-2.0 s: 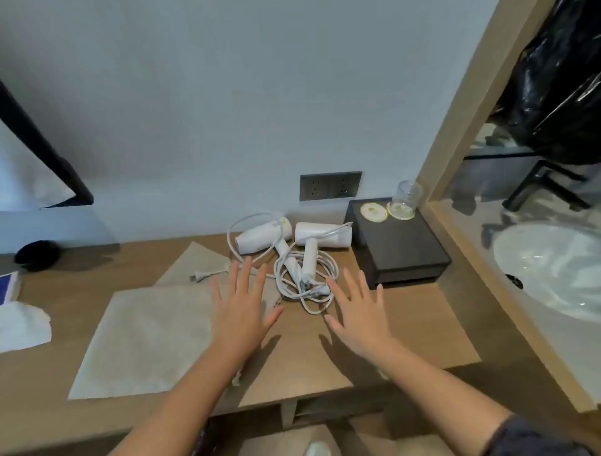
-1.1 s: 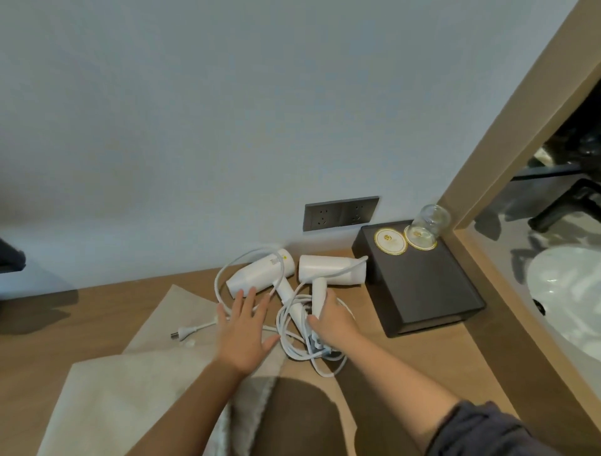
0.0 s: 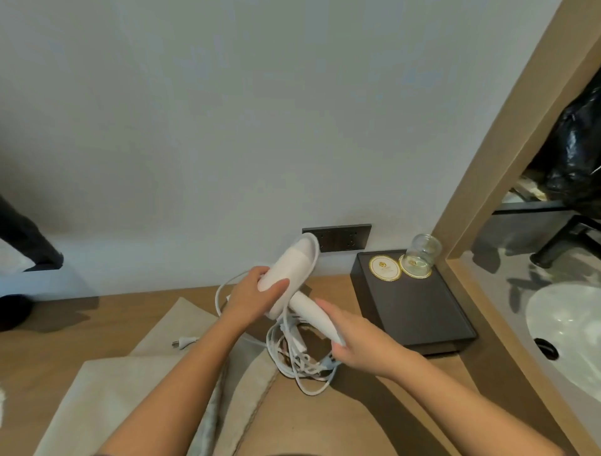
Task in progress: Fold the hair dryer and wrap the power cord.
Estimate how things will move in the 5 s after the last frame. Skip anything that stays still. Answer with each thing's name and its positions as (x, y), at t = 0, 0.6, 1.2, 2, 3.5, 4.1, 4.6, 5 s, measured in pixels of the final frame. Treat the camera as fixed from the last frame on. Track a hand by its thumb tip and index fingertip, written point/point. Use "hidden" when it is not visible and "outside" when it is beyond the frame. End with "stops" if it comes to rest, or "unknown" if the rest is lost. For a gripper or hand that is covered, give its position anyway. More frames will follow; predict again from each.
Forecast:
white foldable hair dryer with cord: (293, 276) (282, 291) (303, 237) (266, 254) (256, 297) (264, 307) (266, 296) (274, 291)
left hand: (286, 280)/(273, 272) (265, 245)/(275, 251) (260, 287)/(269, 294) (265, 290)/(255, 236) (258, 292)/(260, 284) (261, 282)/(270, 288) (258, 266)/(264, 273) (259, 264)/(259, 264)
right hand: (330, 343)/(314, 295) (334, 315)/(328, 293) (331, 295)/(333, 277) (311, 310)/(300, 298) (300, 319)/(305, 322) (304, 316)/(303, 318) (299, 291)/(294, 302) (299, 292)/(291, 296)

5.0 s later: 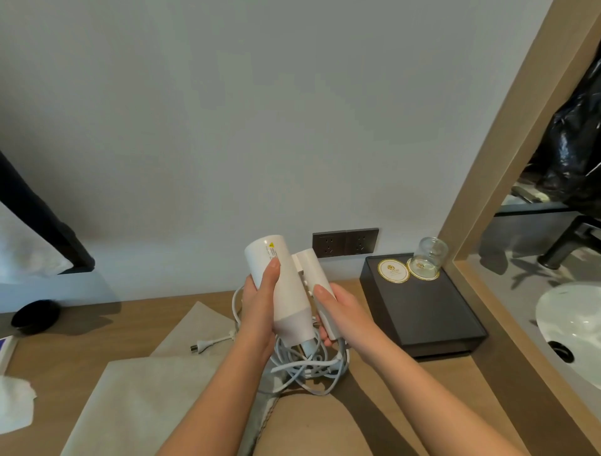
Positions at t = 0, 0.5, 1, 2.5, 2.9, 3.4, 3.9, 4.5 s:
white foldable hair dryer with cord: (289, 288) (302, 255) (313, 251) (316, 310) (317, 327) (327, 306) (324, 312) (325, 314)
left hand: (275, 261)/(275, 263) (298, 320)/(308, 325) (281, 307)/(257, 324) (281, 250)/(274, 256) (305, 248)/(299, 251) (312, 292)/(312, 273) (309, 307)/(318, 282) (320, 296)/(331, 273)
right hand: (313, 287)/(306, 292) (330, 257)/(327, 262) (339, 253)/(337, 254) (340, 301)/(350, 304) (337, 333)/(355, 318) (348, 312)/(356, 303) (333, 318)/(339, 302) (331, 324)/(342, 300)

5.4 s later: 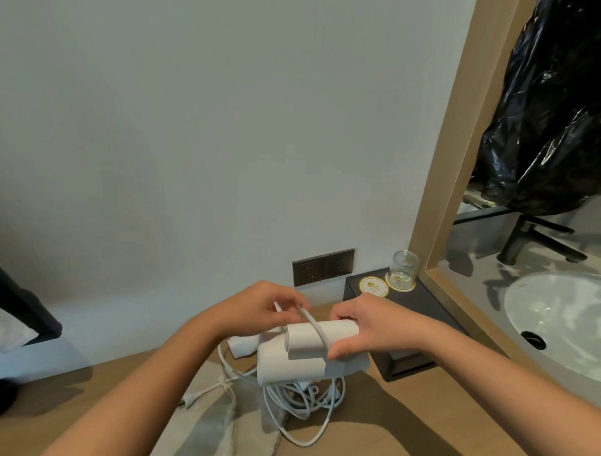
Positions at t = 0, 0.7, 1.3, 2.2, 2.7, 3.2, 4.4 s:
white foldable hair dryer with cord: (310, 354) (317, 303) (302, 267) (319, 260) (330, 285) (313, 328) (310, 317)
left hand: (301, 315)/(311, 313) (272, 310)/(275, 320) (320, 326)/(318, 303) (301, 314)/(294, 333) (300, 307)/(297, 313) (310, 274)/(295, 273) (291, 271)/(295, 272)
right hand: (326, 354)/(340, 337) (329, 293)/(346, 294) (315, 246)/(334, 256) (325, 247)/(349, 257) (331, 282)/(350, 276) (327, 332)/(330, 308) (330, 322)/(315, 281)

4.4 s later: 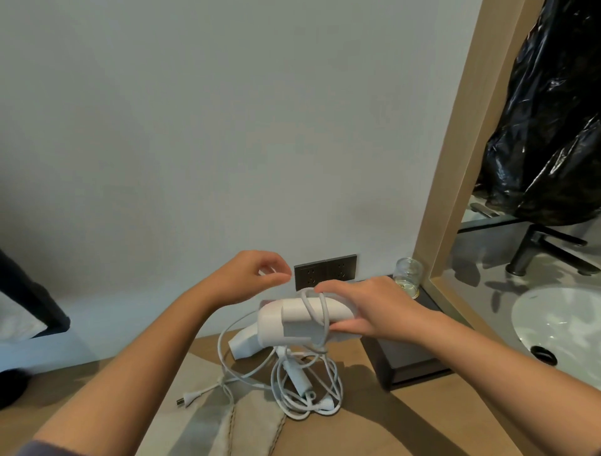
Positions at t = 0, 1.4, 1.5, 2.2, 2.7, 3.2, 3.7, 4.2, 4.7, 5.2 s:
white foldable hair dryer with cord: (304, 321) (296, 244) (300, 242) (321, 234) (307, 236) (302, 233) (328, 229) (315, 286) (307, 323) (298, 326)
left hand: (288, 275)/(292, 276) (325, 335)/(319, 321) (334, 336)/(331, 324) (257, 368)/(262, 361) (259, 351)/(267, 340) (323, 295)/(328, 283) (299, 280)/(305, 297) (299, 271)/(278, 273) (295, 276)/(271, 266) (282, 270)/(275, 271)
right hand: (324, 326)/(311, 285) (318, 239)/(323, 211) (320, 238)/(326, 209) (340, 229)/(345, 204) (326, 233)/(331, 206) (322, 229)/(328, 205) (338, 227)/(348, 208) (319, 278)/(317, 250) (316, 308)/(306, 277) (321, 326)/(300, 266)

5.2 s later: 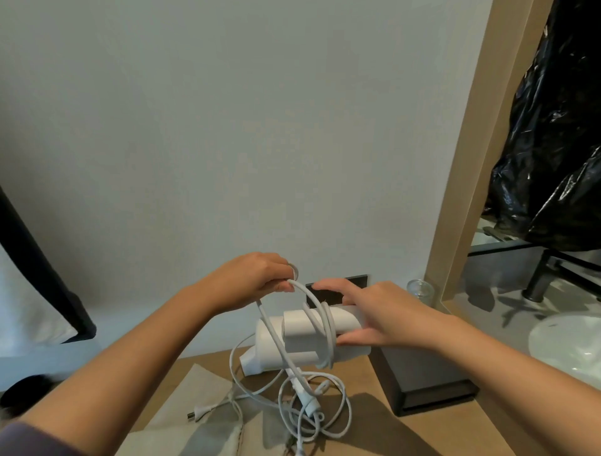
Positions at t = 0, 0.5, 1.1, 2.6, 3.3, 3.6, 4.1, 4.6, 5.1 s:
white foldable hair dryer with cord: (308, 338) (317, 339) (323, 307) (299, 247) (285, 215) (305, 199) (290, 208) (297, 202) (316, 208)
left hand: (294, 285)/(287, 287) (297, 284)/(308, 279) (290, 330)/(290, 328) (251, 332)/(258, 327) (279, 328)/(286, 341) (275, 312)/(270, 324) (291, 308)/(291, 293) (306, 290)/(301, 289) (269, 285)/(278, 296)
right hand: (330, 340)/(311, 282) (332, 336)/(311, 295) (331, 289)/(324, 272) (323, 231)/(324, 241) (310, 202)/(316, 221) (327, 191)/(331, 209) (314, 200)/(316, 217) (318, 195)/(317, 217) (334, 202)/(333, 216)

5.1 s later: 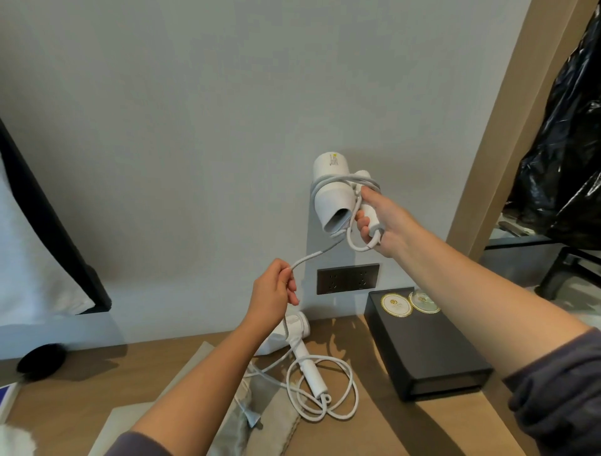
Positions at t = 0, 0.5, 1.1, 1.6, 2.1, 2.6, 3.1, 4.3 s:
white foldable hair dryer with cord: (337, 191) (344, 185) (343, 194) (337, 219) (335, 295) (325, 350) (323, 332) (318, 241)
left hand: (285, 267)/(293, 279) (274, 287)/(278, 298) (279, 245)/(280, 252) (294, 276)/(289, 301) (318, 291)/(294, 298) (303, 260)/(285, 263) (317, 262)/(313, 263) (304, 291)/(311, 288)
right hand: (357, 186)/(354, 201) (367, 182)/(361, 196) (366, 193)/(364, 198) (358, 217)/(360, 200) (339, 284)/(333, 262) (339, 343)/(319, 272) (346, 330)/(322, 281) (338, 232)/(334, 220)

